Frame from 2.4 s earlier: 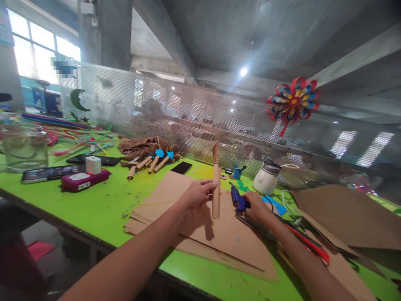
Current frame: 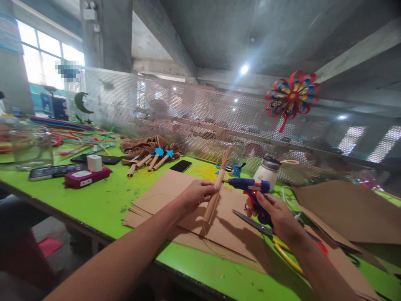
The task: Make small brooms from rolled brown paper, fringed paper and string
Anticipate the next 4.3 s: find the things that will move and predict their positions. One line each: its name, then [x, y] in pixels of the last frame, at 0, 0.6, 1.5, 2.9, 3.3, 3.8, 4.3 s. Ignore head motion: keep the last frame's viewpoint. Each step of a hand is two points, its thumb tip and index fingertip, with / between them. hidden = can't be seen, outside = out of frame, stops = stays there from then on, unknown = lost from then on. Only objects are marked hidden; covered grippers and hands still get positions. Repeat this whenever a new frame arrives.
blue hot glue gun: [253, 191] [255, 190] [254, 191] [258, 189] [258, 189] [261, 188] [262, 188]
right hand: [257, 196]/[251, 206] [259, 194]/[253, 205] [259, 195]/[253, 204] [260, 194]/[257, 206] [261, 195]/[257, 206] [264, 193]/[259, 203] [266, 192]/[257, 196]

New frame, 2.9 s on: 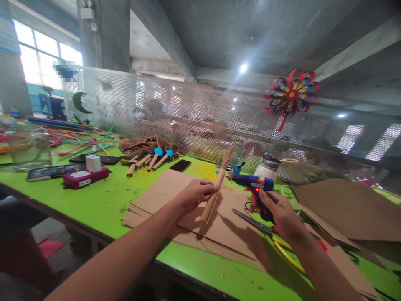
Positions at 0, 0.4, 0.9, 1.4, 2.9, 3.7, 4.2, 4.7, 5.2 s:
rolled brown paper broom with yellow string: [216, 191] [216, 190] [218, 190] [219, 187] [218, 187] [217, 182] stops
blue hot glue gun: [257, 188] [257, 188] [260, 187] [261, 187] [263, 187] [255, 193] [255, 191] [252, 196] [252, 197]
right hand: [260, 193]/[256, 205] [261, 194]/[256, 205] [263, 192]/[258, 202] [266, 191]/[256, 195] [268, 191]/[263, 202] [260, 198]/[252, 206] [259, 197]/[253, 208] [256, 201]/[253, 215] [255, 203]/[255, 217]

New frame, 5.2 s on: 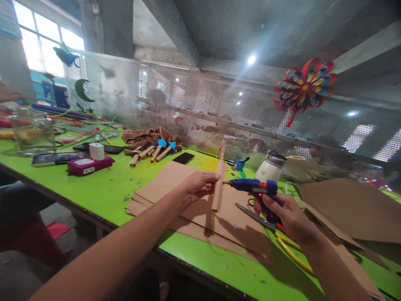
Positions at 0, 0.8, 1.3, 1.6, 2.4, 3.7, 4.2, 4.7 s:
blue hot glue gun: [258, 191] [255, 194] [256, 194] [254, 199] [255, 197] [254, 198] [261, 201] [261, 200]
left hand: [222, 179]/[221, 179] [222, 182]/[220, 183] [220, 181]/[218, 181] [218, 180]/[218, 181] [219, 179]/[219, 179] [216, 176]/[217, 176] [213, 174]/[216, 174] [213, 173]/[216, 171]
right hand: [262, 197]/[260, 211] [260, 200]/[257, 213] [260, 201]/[257, 213] [260, 206]/[259, 221] [262, 205]/[260, 219] [261, 205]/[258, 218] [270, 209]/[259, 218] [270, 209]/[263, 221]

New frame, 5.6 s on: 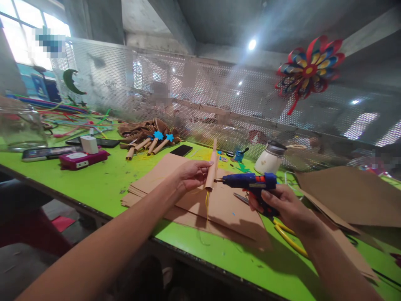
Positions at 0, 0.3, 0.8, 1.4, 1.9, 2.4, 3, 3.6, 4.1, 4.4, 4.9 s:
rolled brown paper broom with yellow string: [212, 165] [212, 165] [213, 166] [212, 166] [212, 166] [212, 166] [212, 165] [195, 150] [199, 149] [202, 150] [202, 150]
blue hot glue gun: [254, 186] [258, 191] [256, 191] [256, 191] [257, 190] [257, 191] [257, 194] [253, 175] [228, 176] [234, 182] [234, 182]
left hand: [212, 166]/[215, 164] [212, 166]/[215, 164] [212, 166]/[216, 164] [212, 166]/[214, 164] [212, 166]/[216, 164] [212, 166]/[216, 164] [211, 166]/[214, 164] [199, 150]/[196, 152] [204, 153]/[203, 153] [208, 157]/[208, 157] [210, 159]/[208, 158]
right hand: [262, 194]/[257, 206] [269, 199]/[259, 209] [265, 198]/[256, 210] [265, 199]/[257, 210] [266, 201]/[254, 207] [266, 203]/[253, 208] [264, 208]/[249, 206] [245, 177]/[246, 175] [234, 179]/[231, 175] [213, 176]/[214, 174] [216, 176]/[215, 181]

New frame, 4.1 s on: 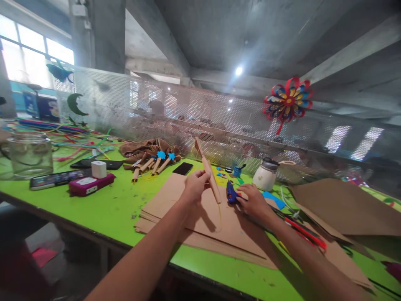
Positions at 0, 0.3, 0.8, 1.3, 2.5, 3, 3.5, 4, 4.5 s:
rolled brown paper broom with yellow string: [208, 171] [211, 172] [211, 172] [210, 172] [198, 214] [196, 212] [196, 211] [199, 208] [200, 209]
blue hot glue gun: [232, 194] [239, 199] stops
left hand: [213, 175]/[212, 175] [217, 178]/[216, 178] [219, 180]/[216, 179] [220, 181]/[218, 180] [209, 218]/[207, 213] [206, 224]/[206, 228] [207, 222]/[206, 225] [208, 219]/[211, 217] [213, 218]/[214, 211]
right hand: [239, 197]/[236, 193] [223, 196]/[223, 194] [225, 196]/[224, 201] [225, 198]/[225, 202] [221, 227]/[222, 229] [222, 225]/[225, 231] [224, 227]/[225, 232] [222, 223]/[223, 229] [225, 222]/[228, 231]

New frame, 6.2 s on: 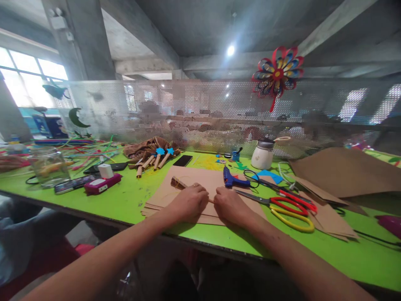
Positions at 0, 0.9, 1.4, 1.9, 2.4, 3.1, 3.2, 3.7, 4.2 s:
left hand: [206, 200]/[206, 202] [204, 203]/[203, 205] [203, 203]/[205, 204] [196, 195]/[195, 197] [194, 197]/[195, 199] [194, 198]/[194, 199] [194, 198]/[194, 199] [193, 201]/[194, 201] [193, 204]/[195, 202]

